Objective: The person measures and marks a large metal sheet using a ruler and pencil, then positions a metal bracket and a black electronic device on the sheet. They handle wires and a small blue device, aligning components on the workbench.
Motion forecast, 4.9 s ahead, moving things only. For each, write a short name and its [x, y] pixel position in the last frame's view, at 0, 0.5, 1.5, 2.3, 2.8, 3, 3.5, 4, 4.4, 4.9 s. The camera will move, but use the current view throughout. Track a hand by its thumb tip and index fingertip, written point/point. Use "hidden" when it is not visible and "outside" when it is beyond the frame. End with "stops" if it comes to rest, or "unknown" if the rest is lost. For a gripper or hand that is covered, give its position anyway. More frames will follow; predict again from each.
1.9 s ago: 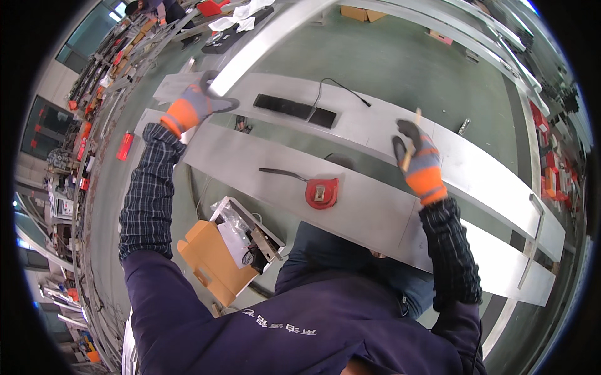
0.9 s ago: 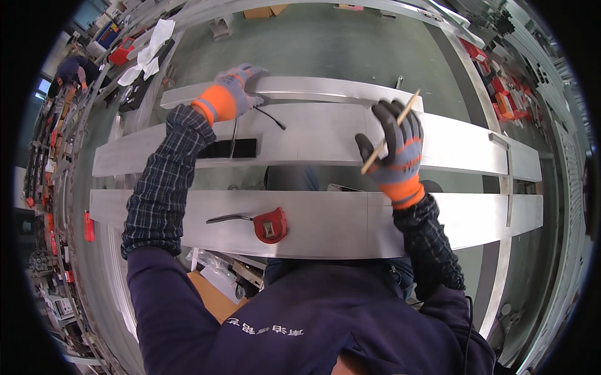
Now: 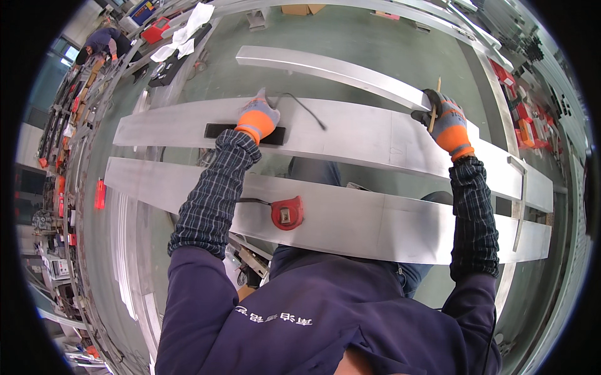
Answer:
short aluminum bar: [371, 81] [356, 92] [339, 98] [334, 94] [339, 90] [340, 90] [347, 91] [342, 95] [346, 99] [353, 101]
wooden pencil: [435, 105] [418, 102] [464, 122] [462, 132] [465, 131] [466, 131] [470, 132] [467, 133] [464, 134] [472, 138]
left hand: [276, 110]/[263, 93] [297, 124]/[294, 111] [221, 91]/[214, 90] [214, 105]/[218, 96] [224, 88]/[223, 92] [219, 103]/[222, 91] [215, 103]/[230, 86] [217, 99]/[214, 94] [209, 125]/[203, 116] [219, 127]/[211, 119]
right hand: [414, 114]/[425, 96] [400, 115]/[408, 95] [449, 109]/[453, 102] [454, 121]/[456, 111] [460, 117]/[459, 111] [460, 120]/[462, 111] [464, 123]/[464, 112] [461, 120]/[460, 113] [464, 123]/[464, 115] [464, 129]/[467, 116]

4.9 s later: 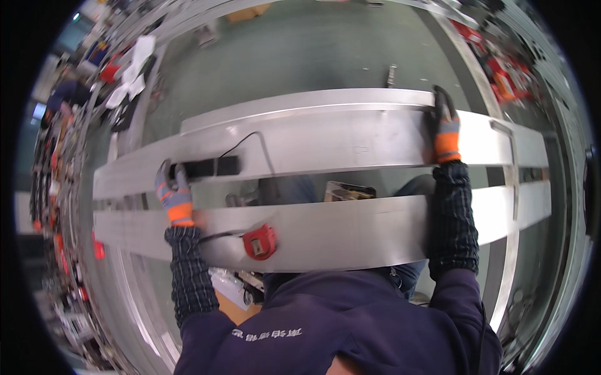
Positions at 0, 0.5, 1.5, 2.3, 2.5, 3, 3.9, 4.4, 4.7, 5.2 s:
short aluminum bar: [310, 100] [329, 96] [314, 101] [311, 96] stops
wooden pencil: [446, 112] hidden hidden [431, 179] [428, 187] [445, 173] [331, 228] [402, 224] [436, 220] [478, 215]
steel try square: [513, 159] [513, 159] [513, 159] [513, 159] [513, 159] [513, 159] [513, 159] [506, 150] [508, 140] [433, 175]
left hand: [179, 167]/[169, 160] [188, 168]/[175, 160] [183, 167]/[175, 161] [177, 170]/[171, 162] [180, 170]/[171, 162] [194, 168]/[179, 157] [274, 255]/[256, 221] [266, 254]/[251, 224] stops
right hand: [435, 103]/[436, 88] [438, 107]/[441, 87] [449, 112]/[450, 92] [420, 170]/[417, 163] [425, 168]/[421, 160] [438, 160]/[432, 151] [321, 230]/[322, 210] [509, 179]/[521, 179] [508, 168]/[516, 163] [473, 203]/[471, 191]

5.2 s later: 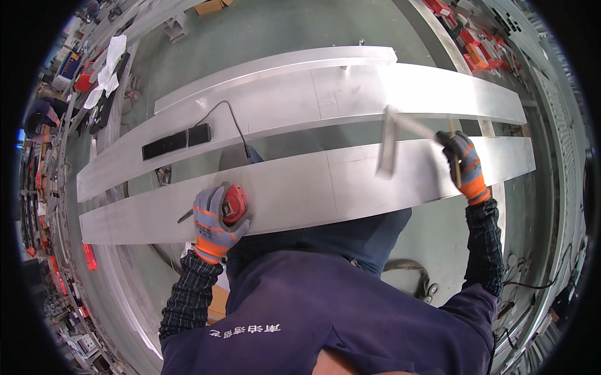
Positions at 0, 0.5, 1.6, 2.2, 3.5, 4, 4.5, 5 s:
wooden pencil: [456, 161] [432, 173] hidden [468, 154] [457, 149] [472, 155] [477, 154] [454, 144]
red tape measure: [233, 203] [245, 196] [185, 195] [280, 116] [396, 106] [190, 124] [144, 154] [146, 156]
steel try square: [404, 127] [383, 170] stops
left hand: [243, 219]/[226, 187] [254, 220]/[239, 175] [191, 197]/[194, 186] [303, 103]/[301, 106] [415, 106]/[405, 109] [211, 113]/[210, 106] [149, 150]/[147, 148] [151, 155]/[147, 148]
right hand: [449, 151]/[445, 138] [408, 171]/[409, 151] [476, 125]/[478, 116] [469, 139]/[478, 135] [459, 139]/[469, 132] [470, 142]/[476, 135] [472, 142]/[480, 135] [440, 121]/[441, 102]

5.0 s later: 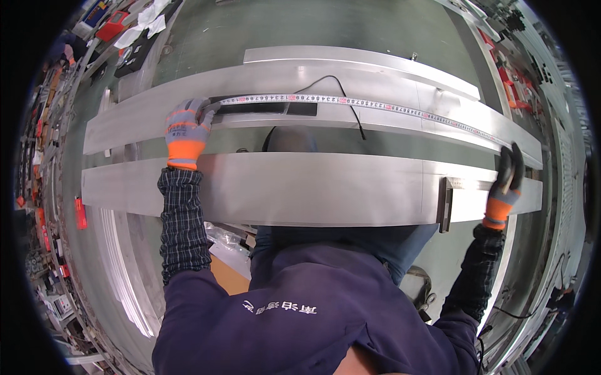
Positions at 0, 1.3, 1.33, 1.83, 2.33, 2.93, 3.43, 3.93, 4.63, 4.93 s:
wooden pencil: [509, 180] [283, 139] [283, 140] [286, 141] [308, 171] [310, 95] [334, 97] [335, 99] [341, 102] [377, 96]
black electronic device with cable: [266, 107] [266, 107] [266, 107] [266, 107] [266, 107] [266, 104] [280, 107] stops
right hand: [504, 161]/[507, 146] [280, 155]/[272, 137] [280, 155]/[272, 138] [284, 155]/[276, 136] [294, 157]/[294, 149] [317, 118]/[321, 89] [338, 116]/[344, 97] [332, 118]/[343, 94] [338, 118]/[343, 95] [365, 105]/[374, 75]

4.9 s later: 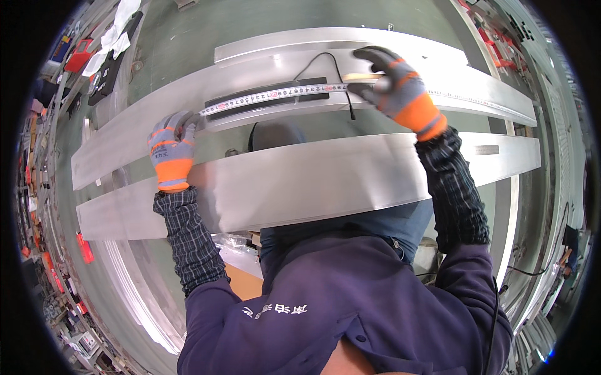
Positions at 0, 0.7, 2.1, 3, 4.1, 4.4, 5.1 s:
wooden pencil: [362, 77] [389, 170] [382, 169] [372, 171] [371, 168] stops
red tape measure: [188, 125] [177, 123] [164, 118] [152, 114] [152, 114] [157, 114] [159, 113]
left hand: [191, 124]/[188, 113] [183, 119]/[179, 111] [169, 112]/[163, 104] [157, 112]/[153, 103] [158, 110]/[156, 102] [162, 108]/[160, 100] [167, 106]/[160, 103]
right hand: [352, 88]/[355, 55] [389, 154]/[392, 144] [387, 156]/[390, 145] [380, 162]/[383, 149] [380, 159]/[381, 148] stops

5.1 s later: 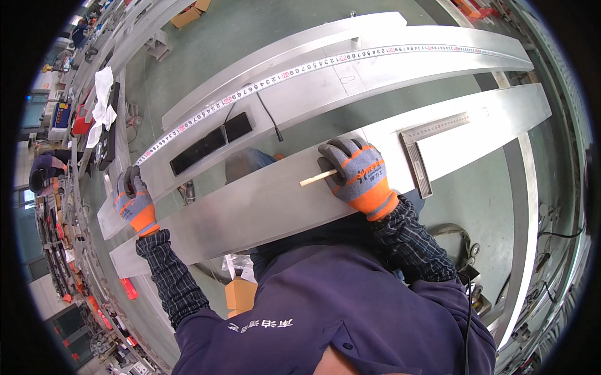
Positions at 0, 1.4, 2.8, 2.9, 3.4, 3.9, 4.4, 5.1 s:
wooden pencil: [320, 176] [318, 176] [229, 173] [232, 177] [214, 158] [232, 143] [249, 223] [222, 119]
red tape measure: [131, 178] [129, 178] [134, 178] [136, 178] [142, 176] [148, 177] [158, 180] [158, 182]
black electronic device with cable: [210, 143] [210, 143] [210, 143] [210, 143] [190, 151] [197, 150] [182, 154] [174, 157]
left hand: [135, 172]/[130, 170] [134, 172]/[130, 168] [137, 172]/[134, 168] [141, 174]/[138, 170] [147, 173]/[143, 167] [154, 172]/[149, 168] [160, 176]/[158, 173] [159, 180]/[154, 174]
right hand: [325, 164]/[325, 150] [325, 165]/[325, 150] [234, 175]/[228, 142] [239, 178]/[232, 144] [227, 152]/[213, 129] [247, 138]/[242, 127] [252, 201]/[231, 181] [221, 145]/[199, 111]

